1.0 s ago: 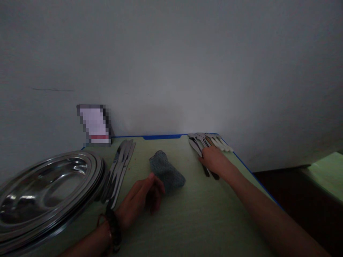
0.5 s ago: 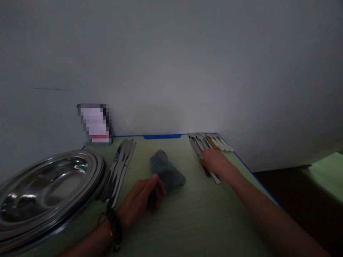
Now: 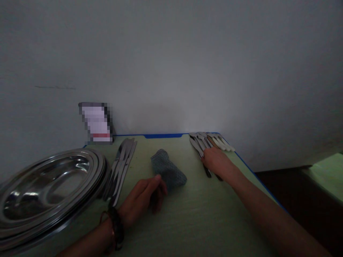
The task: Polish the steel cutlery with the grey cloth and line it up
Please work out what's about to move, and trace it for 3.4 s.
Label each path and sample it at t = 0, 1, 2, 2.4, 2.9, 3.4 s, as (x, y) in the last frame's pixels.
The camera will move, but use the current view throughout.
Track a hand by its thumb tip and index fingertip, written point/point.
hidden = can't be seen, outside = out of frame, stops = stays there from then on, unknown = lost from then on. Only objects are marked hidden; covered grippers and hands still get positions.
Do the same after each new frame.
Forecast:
grey cloth: (168, 170) (168, 170) (168, 170) (168, 170) (168, 170) (157, 179)
steel fork: (198, 153) (198, 153) (196, 152) (194, 158) (196, 150) (205, 160)
left hand: (162, 174)/(166, 197) (166, 179)/(167, 194) (168, 183)/(166, 198) (168, 183)/(166, 199) (167, 183)/(167, 199) (143, 186)/(138, 171)
right hand: (205, 156)/(205, 158) (202, 152)/(201, 152) (196, 154)/(201, 154) (197, 157)/(202, 156) (196, 157)/(199, 156) (169, 178)/(164, 165)

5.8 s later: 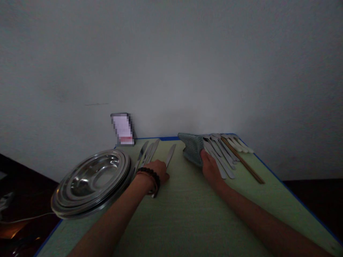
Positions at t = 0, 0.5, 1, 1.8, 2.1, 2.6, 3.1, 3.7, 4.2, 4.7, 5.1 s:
grey cloth: (192, 148) (197, 145) (192, 145) (190, 150) (183, 154) (184, 153) (190, 151) (186, 153) (193, 151) (193, 151) (185, 158)
steel table knife: (167, 164) (165, 159) (175, 157) (177, 165) (175, 176) (179, 172) (182, 170) (180, 169) (184, 169) (184, 168) (178, 166)
left hand: (166, 175)/(162, 175) (165, 167)/(163, 170) (171, 160)/(176, 167) (179, 167)/(181, 177) (182, 173)/(182, 180) (183, 175)/(182, 182) (184, 179)/(181, 187) (185, 178)/(184, 183) (185, 180)/(182, 188) (184, 178)/(181, 190) (182, 172)/(184, 175)
right hand: (201, 150)/(193, 150) (209, 148)/(201, 143) (200, 147)/(192, 144) (193, 150)/(191, 148) (186, 158)/(183, 152) (190, 152)/(186, 151) (195, 146)/(194, 145) (191, 151)/(189, 149) (201, 144)/(197, 144) (199, 144)/(196, 143) (187, 154)/(184, 154)

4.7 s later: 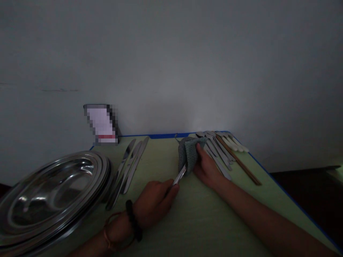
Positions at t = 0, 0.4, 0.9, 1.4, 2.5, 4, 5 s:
grey cloth: (189, 153) (180, 162) (189, 153) (190, 154) (184, 154) (191, 155) (197, 155)
steel table knife: (180, 176) (172, 174) (181, 163) (181, 159) (175, 171) (180, 170) (184, 173)
left hand: (179, 187)/(174, 200) (176, 179)/(178, 181) (172, 171)/(176, 178) (175, 176)/(175, 175) (176, 177)/(178, 181) (176, 182)/(171, 192) (180, 190)/(167, 203)
right hand: (196, 144)/(192, 143) (182, 157)/(178, 156) (199, 149)/(194, 144) (200, 147)/(193, 145) (189, 150)/(186, 147) (201, 145)/(193, 145) (207, 145)/(199, 145)

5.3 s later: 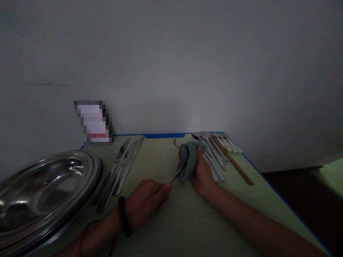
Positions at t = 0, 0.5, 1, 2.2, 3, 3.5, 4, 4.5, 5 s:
grey cloth: (189, 159) (187, 159) (180, 157) (177, 158) (184, 107) (212, 106) (180, 116) (195, 112) (214, 105)
steel table knife: (177, 174) (178, 163) (173, 165) (171, 177) (171, 147) (185, 138) (172, 157) (182, 148) (172, 125)
left hand: (173, 184)/(158, 208) (170, 176)/(165, 207) (170, 174)/(168, 200) (174, 188)/(167, 205) (169, 165)/(171, 182) (162, 166)/(159, 164) (170, 235)/(156, 187) (172, 197)/(188, 171) (138, 136)/(118, 163)
right hand: (198, 147)/(186, 150) (192, 151)/(184, 146) (186, 156)/(182, 151) (182, 152)/(177, 152) (189, 98)/(184, 97) (214, 101)/(218, 101) (179, 111)/(184, 107) (195, 107)/(197, 103) (225, 98)/(221, 99)

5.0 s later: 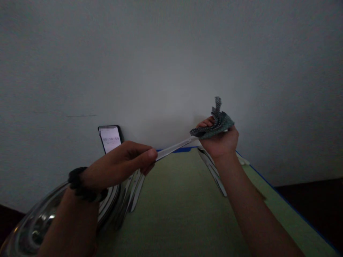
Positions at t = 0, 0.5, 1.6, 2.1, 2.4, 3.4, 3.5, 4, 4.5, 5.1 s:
grey cloth: (215, 124) (217, 132) (207, 126) (197, 128) (197, 128) (199, 127) (196, 128) (194, 135) (186, 140) (197, 138)
steel table knife: (182, 144) (187, 149) (192, 145) (185, 148) (179, 150) (187, 157) (185, 158) (180, 153) (178, 156) (187, 158)
left hand: (158, 156)/(144, 178) (178, 158)/(162, 175) (189, 160)/(173, 177) (189, 164)/(172, 179) (190, 165)/(175, 179) (180, 173)/(177, 177) (180, 174)/(177, 179) (173, 168)/(169, 177) (176, 173)/(166, 183) (184, 176)/(179, 188)
right hand: (225, 117)/(221, 119) (225, 122)/(222, 133) (216, 118)/(213, 119) (210, 121)/(197, 118) unknown

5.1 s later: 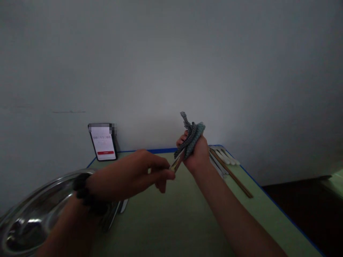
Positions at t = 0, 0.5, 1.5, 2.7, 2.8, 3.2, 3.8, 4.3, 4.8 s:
grey cloth: (191, 138) (187, 135) (183, 137) (182, 123) (180, 126) (179, 134) (180, 128) (177, 128) (192, 128)
steel table knife: (180, 158) (179, 156) (178, 152) (172, 136) (172, 140) (172, 144) (169, 145) (167, 142) (175, 153)
left hand: (176, 176)/(170, 189) (172, 172)/(162, 189) (171, 175)/(161, 182) (163, 148)/(165, 152) (168, 153)/(171, 156) (160, 171)/(164, 161) (163, 164)/(167, 151) (168, 153)/(160, 148) (155, 179)/(149, 185)
right hand: (194, 127)/(190, 131) (196, 123)/(189, 122) (192, 123)/(183, 124) (184, 120)/(180, 117) (180, 124)/(178, 120) (187, 121)/(183, 133) (191, 116)/(186, 128) (190, 116)/(184, 128) (203, 118)/(196, 120)

